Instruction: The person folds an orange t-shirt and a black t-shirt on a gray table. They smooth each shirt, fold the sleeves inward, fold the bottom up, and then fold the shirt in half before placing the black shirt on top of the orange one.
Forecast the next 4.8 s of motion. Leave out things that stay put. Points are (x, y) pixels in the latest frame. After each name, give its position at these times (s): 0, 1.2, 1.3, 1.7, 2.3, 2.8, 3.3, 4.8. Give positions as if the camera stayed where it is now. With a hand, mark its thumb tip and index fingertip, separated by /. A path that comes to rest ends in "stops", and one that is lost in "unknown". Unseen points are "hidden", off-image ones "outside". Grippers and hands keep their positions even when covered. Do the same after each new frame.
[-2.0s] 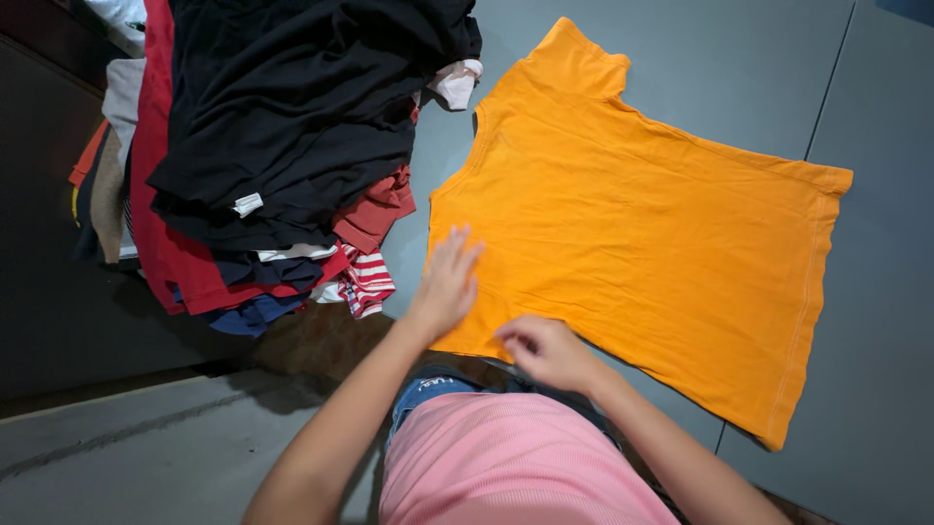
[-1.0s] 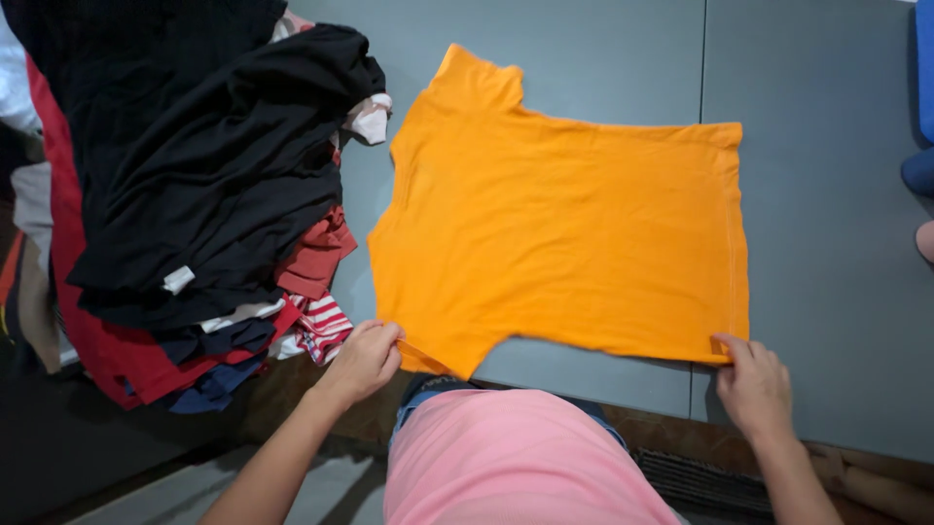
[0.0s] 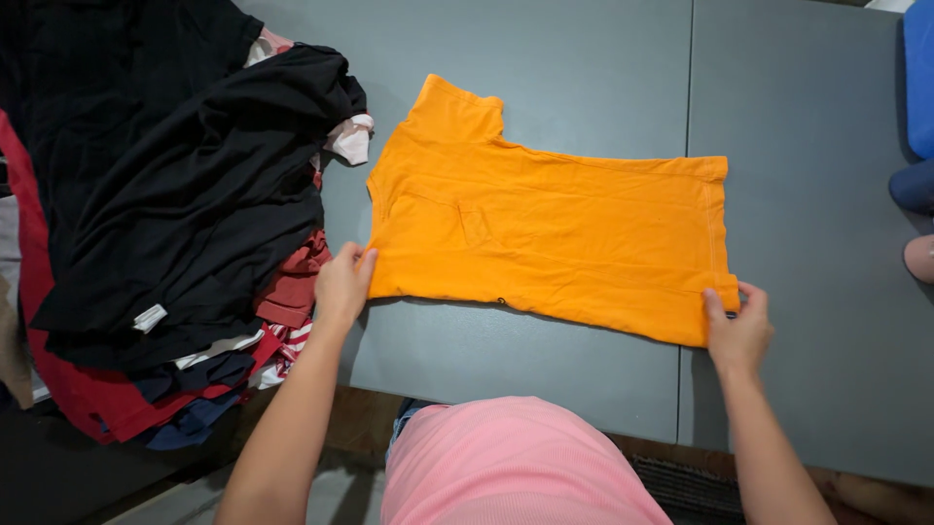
orange t-shirt: (547, 233) (549, 284) (550, 283) (545, 278) (545, 278) (545, 278) (556, 286) (549, 312)
left hand: (373, 252)/(361, 256) (372, 324)/(360, 305) (385, 320)/(366, 294) (490, 334)/(461, 278) (421, 280)/(379, 248) (431, 206)/(391, 182) (439, 141)/(427, 134) (379, 233)/(385, 220)
right hand: (711, 292)/(743, 287) (719, 350)/(751, 338) (704, 349)/(733, 326) (549, 349)/(563, 300) (673, 309)/(707, 286) (701, 236)/(726, 212) (715, 226)/(721, 225) (719, 273)/(712, 266)

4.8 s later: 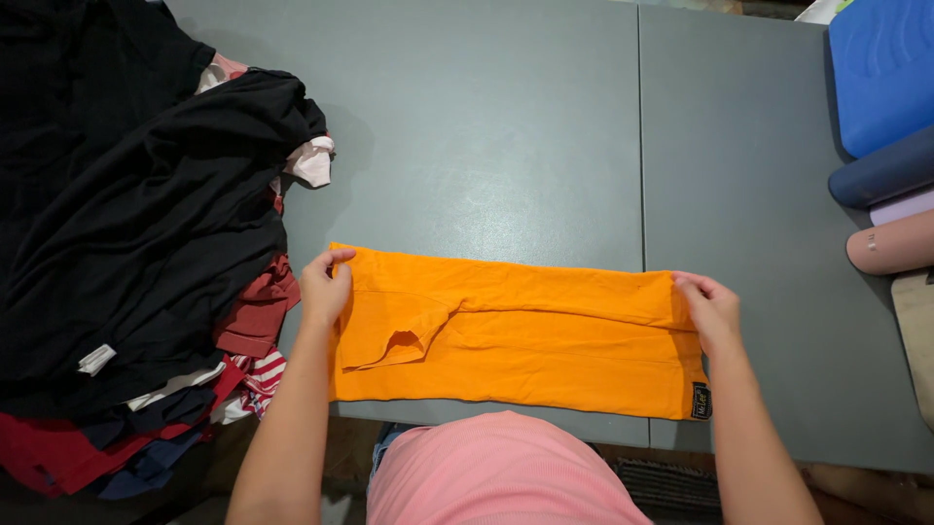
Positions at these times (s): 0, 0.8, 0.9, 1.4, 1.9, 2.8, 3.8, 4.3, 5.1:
orange t-shirt: (518, 332) (508, 318) (508, 318) (508, 318) (518, 326) (536, 330) (491, 320) (496, 324) (491, 305)
left hand: (341, 264)/(347, 250) (393, 277)/(391, 267) (415, 286)/(399, 266) (473, 313)/(429, 254) (515, 307)/(485, 256) (594, 344)/(589, 298) (419, 306)/(419, 277) (418, 300)/(426, 282) (416, 298)/(421, 279)
right hand: (678, 282)/(672, 276) (529, 282)/(529, 253) (518, 288)/(522, 253) (673, 284)/(710, 261) (684, 295)/(696, 312) (676, 285)/(671, 254) (535, 315)/(532, 294) (566, 261)/(567, 261) (492, 282)/(492, 262)

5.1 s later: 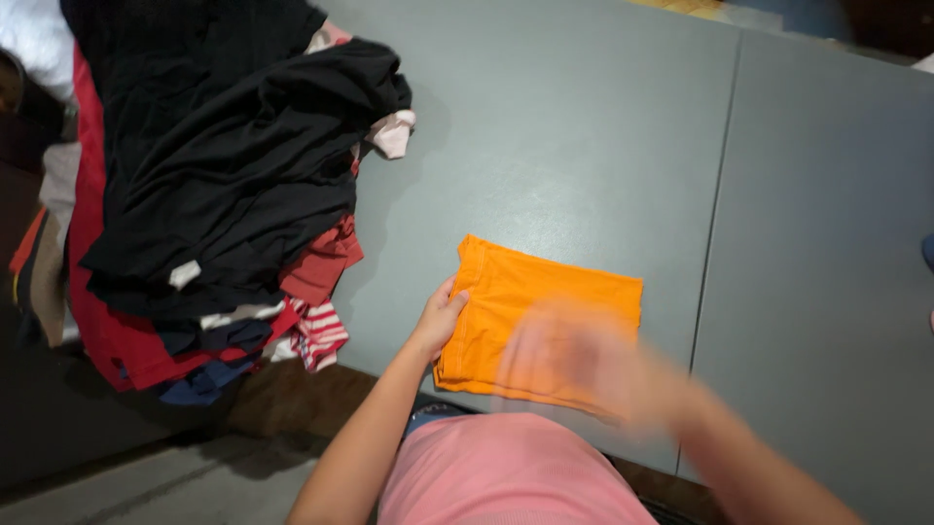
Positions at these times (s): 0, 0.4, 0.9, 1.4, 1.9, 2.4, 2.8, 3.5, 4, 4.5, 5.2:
orange t-shirt: (537, 314) (539, 332) (542, 325) (545, 333) (547, 331) (545, 331) (533, 340) (678, 254) (623, 312) (623, 312) (688, 318)
left hand: (467, 292)/(474, 275) (467, 290)/(476, 273) (468, 343)/(450, 291) (460, 367)/(461, 311) (541, 324)/(519, 270) (526, 294)/(502, 249) (542, 294)/(542, 249) (589, 232)/(602, 216) (580, 352)/(600, 327) (584, 343)/(581, 290) (650, 347)/(648, 295)
right hand: (560, 288)/(561, 269) (602, 382)/(597, 315) (602, 410)/(619, 355) (631, 413)/(627, 400) (577, 328)/(599, 286) (602, 299)/(631, 271) (601, 392)/(626, 357) (741, 328)/(761, 312) (639, 377)/(646, 351) (626, 351)/(666, 325) (709, 370)/(719, 374)

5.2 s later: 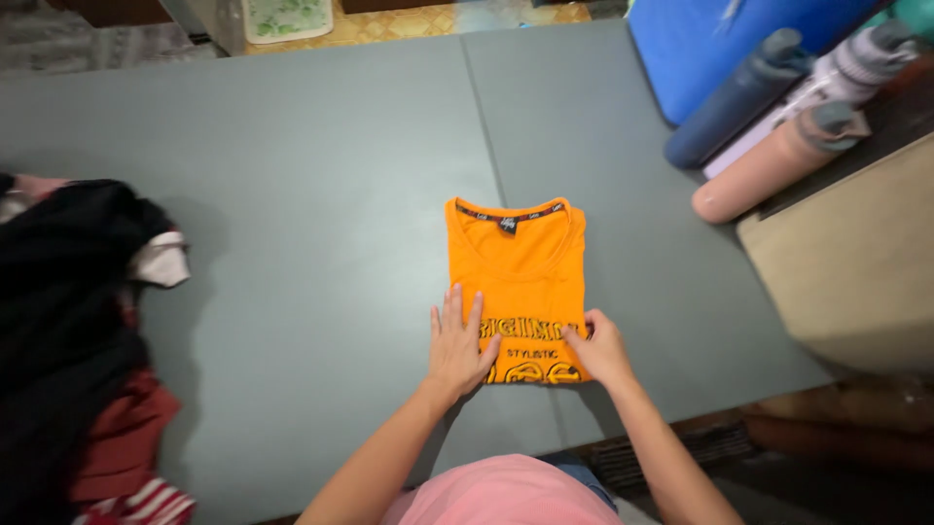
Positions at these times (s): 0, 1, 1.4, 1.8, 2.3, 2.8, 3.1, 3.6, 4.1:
orange t-shirt: (518, 295) (645, 251) (631, 229) stops
black t-shirt: (61, 299) (61, 299) (61, 299) (61, 299) (82, 355) (125, 311) (296, 290) (386, 335) (381, 342)
left hand: (498, 337)/(476, 292) (620, 316)/(601, 270) (527, 348)/(500, 302) (391, 387)/(367, 344) (280, 432)/(260, 407) (227, 444)/(233, 421) (250, 416)/(250, 397) (321, 314)/(303, 306) (317, 318)/(337, 311)
right hand: (564, 327)/(575, 325) (646, 286)/(667, 246) (561, 302)/(567, 256) (366, 388)/(331, 352) (74, 493)/(44, 467) (154, 300)/(150, 305) (413, 277)/(408, 275) (506, 349)/(514, 328) (327, 283)/(370, 237)

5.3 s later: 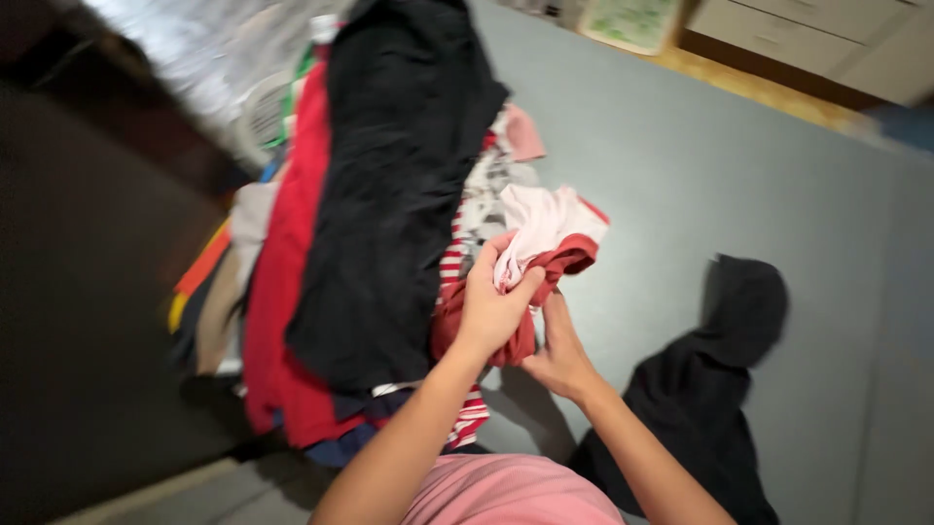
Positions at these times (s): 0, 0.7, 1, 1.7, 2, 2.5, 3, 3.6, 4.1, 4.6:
black t-shirt: (700, 401) (700, 401) (700, 401) (700, 401) (716, 378) (725, 385) (745, 399) (707, 399) (693, 399) (706, 424)
rust-red shirt with pale pink sleeves: (528, 270) (314, 265) (415, 356) stops
left hand: (540, 271)/(521, 234) (393, 220)/(331, 160) (509, 307)/(470, 240) (655, 431)/(671, 370) (696, 414)/(699, 364) (710, 489)/(709, 435) (652, 387)/(668, 374) (698, 522)/(719, 406) (711, 486)/(719, 433) (731, 409)/(739, 377)
right hand: (506, 344)/(537, 275) (410, 380)/(401, 337) (505, 393)/(498, 366) (682, 511)/(709, 463) (718, 469)/(726, 448) (733, 483)/(726, 454) (817, 479)/(804, 454) (782, 482)/(771, 460) (789, 460)/(769, 435) (753, 446)/(730, 438)

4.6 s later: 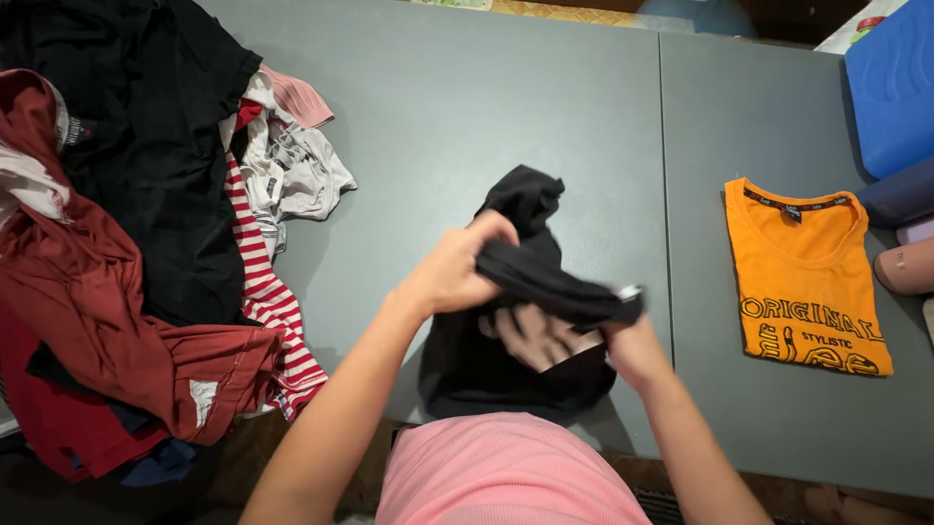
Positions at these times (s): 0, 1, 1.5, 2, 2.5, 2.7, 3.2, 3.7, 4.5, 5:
black t-shirt: (525, 299) (527, 310) (520, 316) (522, 306) (553, 303) (566, 310) (507, 314) (526, 314) (541, 308) (506, 308)
left hand: (511, 273)/(511, 243) (514, 262)/(570, 246) (448, 264)/(480, 270) (465, 297)/(478, 301) (516, 335)/(515, 321) (479, 317)/(485, 306) (451, 262)/(494, 264) (519, 322)/(520, 297) (460, 333)/(517, 306) (512, 327)/(540, 292)
right hand: (590, 308)/(576, 308) (591, 296)/(590, 287) (624, 310)/(614, 307) (581, 301)/(593, 300) (657, 250)/(646, 260) (686, 239)/(657, 233) (525, 332)/(513, 307) (599, 285)/(559, 277) (639, 269)/(608, 246) (560, 311)/(556, 270)

